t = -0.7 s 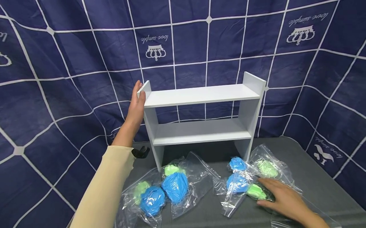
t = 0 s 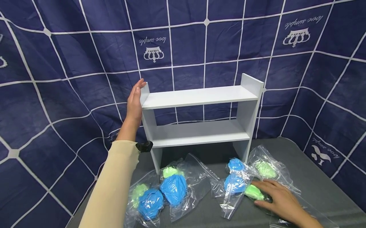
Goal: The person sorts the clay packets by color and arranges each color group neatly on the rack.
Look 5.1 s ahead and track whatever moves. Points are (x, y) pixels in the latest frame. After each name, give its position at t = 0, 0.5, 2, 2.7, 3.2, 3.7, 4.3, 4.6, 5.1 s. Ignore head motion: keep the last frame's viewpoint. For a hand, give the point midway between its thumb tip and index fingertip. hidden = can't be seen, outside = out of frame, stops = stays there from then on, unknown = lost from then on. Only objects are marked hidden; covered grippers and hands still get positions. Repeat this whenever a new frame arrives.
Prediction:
green clay in clear bag: (254, 193) (254, 192) (269, 154) (271, 80) (246, 62) (226, 76) (219, 88) stops
left hand: (137, 82) (138, 86) (139, 91) stops
right hand: (253, 196) (254, 195) (276, 158) (280, 79) (252, 58) (229, 70) (219, 82) (217, 78) (216, 82)

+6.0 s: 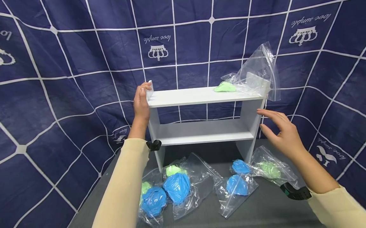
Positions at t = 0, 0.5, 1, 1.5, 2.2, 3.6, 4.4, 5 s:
green clay in clear bag: (270, 169) (270, 169) (270, 169) (269, 168) (269, 168) (273, 160) (278, 151) (281, 148)
small blue clay in clear bag: (241, 167) (241, 167) (241, 167) (241, 167) (243, 167) (245, 166) (254, 167) (257, 168)
right hand: (260, 119) (269, 138) (271, 158) (267, 168) (267, 168) (275, 162) (283, 155) (285, 150)

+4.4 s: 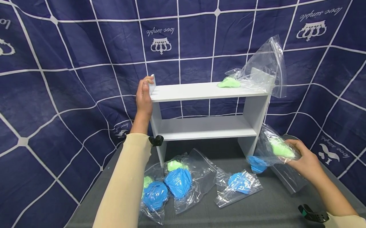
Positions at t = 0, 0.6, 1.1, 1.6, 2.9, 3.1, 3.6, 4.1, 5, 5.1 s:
green clay in clear bag: (283, 149) (286, 146) (289, 143) (293, 139) (285, 129) (280, 126) (267, 106) (245, 71) (219, 69) (217, 74)
small blue clay in clear bag: (257, 165) (261, 166) (264, 166) (267, 165) (262, 171) stops
right hand: (287, 153) (289, 148) (288, 145) (292, 140) (284, 130) (280, 129) (266, 109) (244, 71) (217, 67) (214, 71)

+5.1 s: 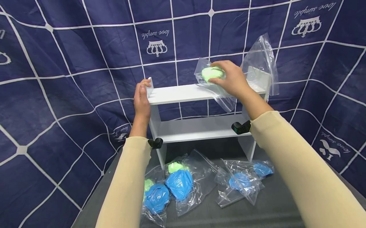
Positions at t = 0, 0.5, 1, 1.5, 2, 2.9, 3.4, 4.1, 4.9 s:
green clay in clear bag: (213, 74) (210, 84) stops
right hand: (210, 71) (208, 76) (205, 75) (232, 57) (298, 38) (264, 65) (263, 71) (270, 67) (262, 74)

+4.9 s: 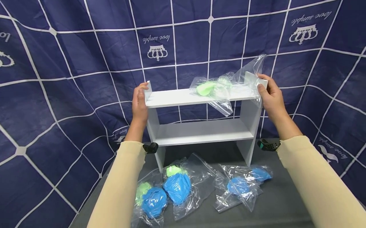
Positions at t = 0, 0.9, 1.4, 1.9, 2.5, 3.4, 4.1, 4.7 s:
green clay in clear bag: (142, 191) (142, 191) (142, 191) (142, 191) (144, 195) (141, 202) (137, 203) (130, 189)
round blue clay in clear bag: (154, 201) (154, 201) (154, 201) (154, 201) (155, 204) (158, 209) stops
left hand: (140, 90) (138, 128) (144, 164) (144, 176) (140, 183) (137, 200) (133, 196) (124, 181)

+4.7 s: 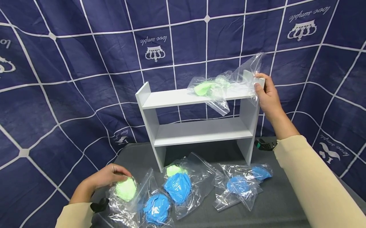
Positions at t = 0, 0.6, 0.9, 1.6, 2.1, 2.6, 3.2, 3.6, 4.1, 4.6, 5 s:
green clay in clear bag: (126, 189) (121, 163) (115, 151) (91, 97) (118, 74) (145, 67) (175, 81) (182, 87) (180, 91) stops
left hand: (124, 180) (114, 156) (103, 145) (73, 97) (103, 74) (133, 66) (167, 77) (172, 81) (171, 81) (168, 91) (166, 106)

